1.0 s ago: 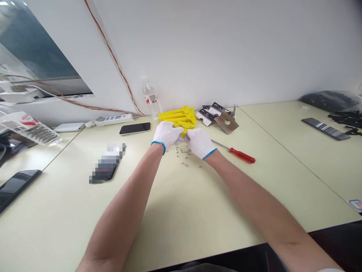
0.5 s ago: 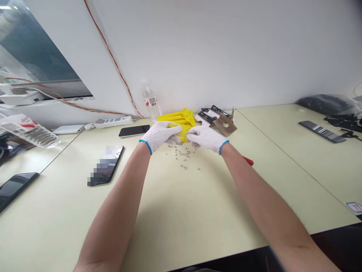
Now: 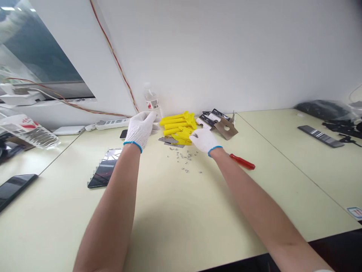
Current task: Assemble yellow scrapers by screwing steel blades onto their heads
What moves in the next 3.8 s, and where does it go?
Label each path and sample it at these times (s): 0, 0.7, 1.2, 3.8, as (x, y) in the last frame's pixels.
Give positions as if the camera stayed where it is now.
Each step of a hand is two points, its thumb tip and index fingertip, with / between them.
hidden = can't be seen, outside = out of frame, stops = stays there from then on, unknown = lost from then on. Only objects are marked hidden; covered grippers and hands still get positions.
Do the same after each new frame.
red-handled screwdriver: (233, 157) (233, 157) (233, 157) (228, 149)
brown cardboard piece with hole: (226, 129) (226, 129) (226, 129) (238, 134)
left hand: (158, 113)/(158, 116) (161, 117)/(162, 119) (161, 116)/(162, 119) (170, 118)/(166, 116)
right hand: (189, 137)/(193, 136) (191, 140)/(194, 134) (231, 129)/(239, 121) (225, 148)/(225, 150)

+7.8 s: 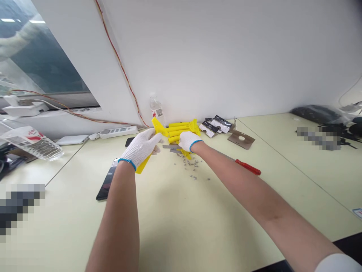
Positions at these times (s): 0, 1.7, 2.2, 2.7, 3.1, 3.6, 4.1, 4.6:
yellow scraper handle: (155, 136) (153, 137) (183, 162) (187, 169) (188, 168) stops
left hand: (162, 137)/(162, 140) (161, 136)/(161, 139) (190, 167)/(185, 173) (197, 178)/(196, 172) (201, 173)/(199, 175) (198, 173)/(195, 178) (203, 170)/(198, 175) (201, 171)/(198, 177)

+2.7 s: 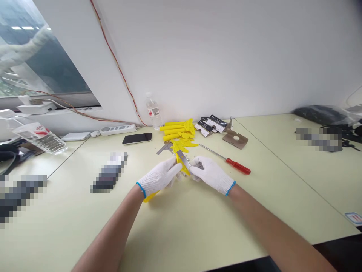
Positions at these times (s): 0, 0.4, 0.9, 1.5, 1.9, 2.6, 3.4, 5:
yellow scraper handle: (175, 165) (175, 164) (176, 164) (176, 163) (177, 163) (176, 163) (179, 165) (156, 157)
steel scraper blade: (184, 160) (185, 159) (185, 161) (185, 160) (185, 161) (186, 162) (189, 160) (166, 148)
left hand: (184, 174)/(185, 169) (187, 170)/(187, 171) (185, 169)/(183, 174) (188, 166)/(185, 172) (187, 167)/(185, 173) (186, 166)/(184, 173) (179, 174)/(173, 183) (161, 158)/(155, 171)

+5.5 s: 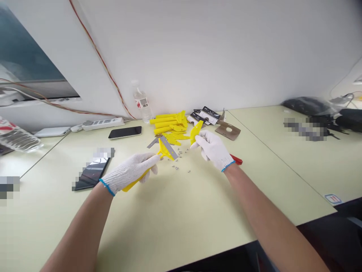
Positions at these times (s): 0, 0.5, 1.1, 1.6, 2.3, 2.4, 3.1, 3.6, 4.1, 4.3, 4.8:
yellow scraper handle: (157, 157) (159, 158) (172, 161) (173, 162) (173, 162) (173, 162) (173, 165) (172, 166) (172, 169) (171, 168) (180, 150)
steel scraper blade: (169, 147) (171, 149) (182, 157) hidden hidden hidden (187, 158) (189, 160) (189, 166) (189, 165) (190, 148)
yellow clamp plate: (196, 132) (194, 146) (187, 155) (185, 157) (184, 156) (184, 156) (184, 159) (183, 162) (183, 166) (183, 165) (187, 151)
left hand: (159, 159)/(154, 172) (163, 159)/(161, 169) (175, 169)/(177, 161) (179, 169)/(178, 157) (179, 166)/(181, 158) (179, 166)/(181, 157) (177, 167)/(182, 164) (176, 169)/(180, 161) (174, 175)/(180, 172) (173, 174)/(179, 169) (188, 146)/(178, 157)
right hand: (192, 139)/(193, 147) (190, 140)/(191, 137) (185, 153)/(185, 146) (182, 155)/(184, 150) (181, 154)/(186, 151) (180, 154)/(186, 150) (183, 157)/(189, 159) (185, 156)/(191, 161) (187, 162)/(192, 165) (186, 163)/(190, 165) (185, 151)/(188, 152)

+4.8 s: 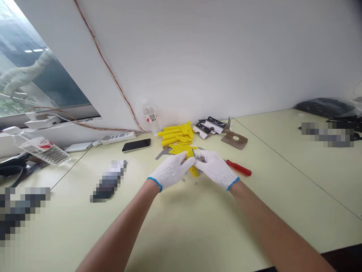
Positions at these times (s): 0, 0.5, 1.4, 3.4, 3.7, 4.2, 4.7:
yellow scraper handle: (186, 162) (171, 150) (181, 160) (164, 168) (164, 169) (169, 171) (170, 170)
steel scraper blade: (196, 160) (180, 147) (195, 153) (173, 151) (174, 153) (177, 155) (177, 153)
yellow clamp plate: (192, 163) (177, 149) (191, 155) (172, 154) (173, 156) (176, 159) (177, 157)
left hand: (193, 158)/(184, 169) (176, 146)/(171, 157) (181, 165)/(189, 147) (175, 162)/(175, 165) (176, 165)/(169, 173) (185, 168)/(175, 180) (181, 165)/(174, 179)
right hand: (191, 163)/(194, 164) (200, 156)/(200, 157) (189, 165)/(197, 171) (198, 165)/(194, 163) (198, 164)/(198, 163) (191, 164)/(191, 161) (192, 158)/(191, 155)

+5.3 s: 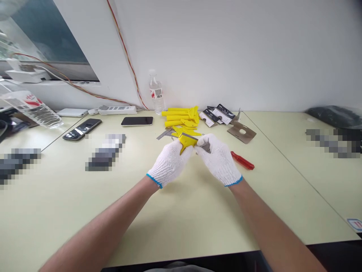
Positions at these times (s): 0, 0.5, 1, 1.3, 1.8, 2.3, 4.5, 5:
yellow scraper handle: (182, 148) (184, 151) (183, 151) (181, 152) (180, 153) (178, 153) hidden (156, 135)
steel scraper blade: (191, 137) (192, 139) (192, 140) (194, 142) (193, 144) (191, 144) hidden (162, 121)
yellow clamp plate: (188, 141) (190, 143) (190, 143) (191, 146) (190, 147) (188, 147) hidden (160, 125)
red-handled screwdriver: (231, 153) (231, 153) (231, 153) (231, 153) (231, 153) (231, 153) (205, 151) (204, 152)
left hand: (191, 147)/(187, 155) (191, 149)/(191, 154) (193, 150)/(187, 159) (192, 153)/(187, 160) (193, 156)/(185, 164) (191, 155)/(182, 165) unknown
right hand: (197, 148)/(197, 147) (199, 148)/(199, 147) (198, 149)/(198, 145) (198, 151)/(199, 146) (197, 157)/(200, 154) (196, 156)/(199, 157) (203, 154)/(214, 162) (203, 154)/(214, 162)

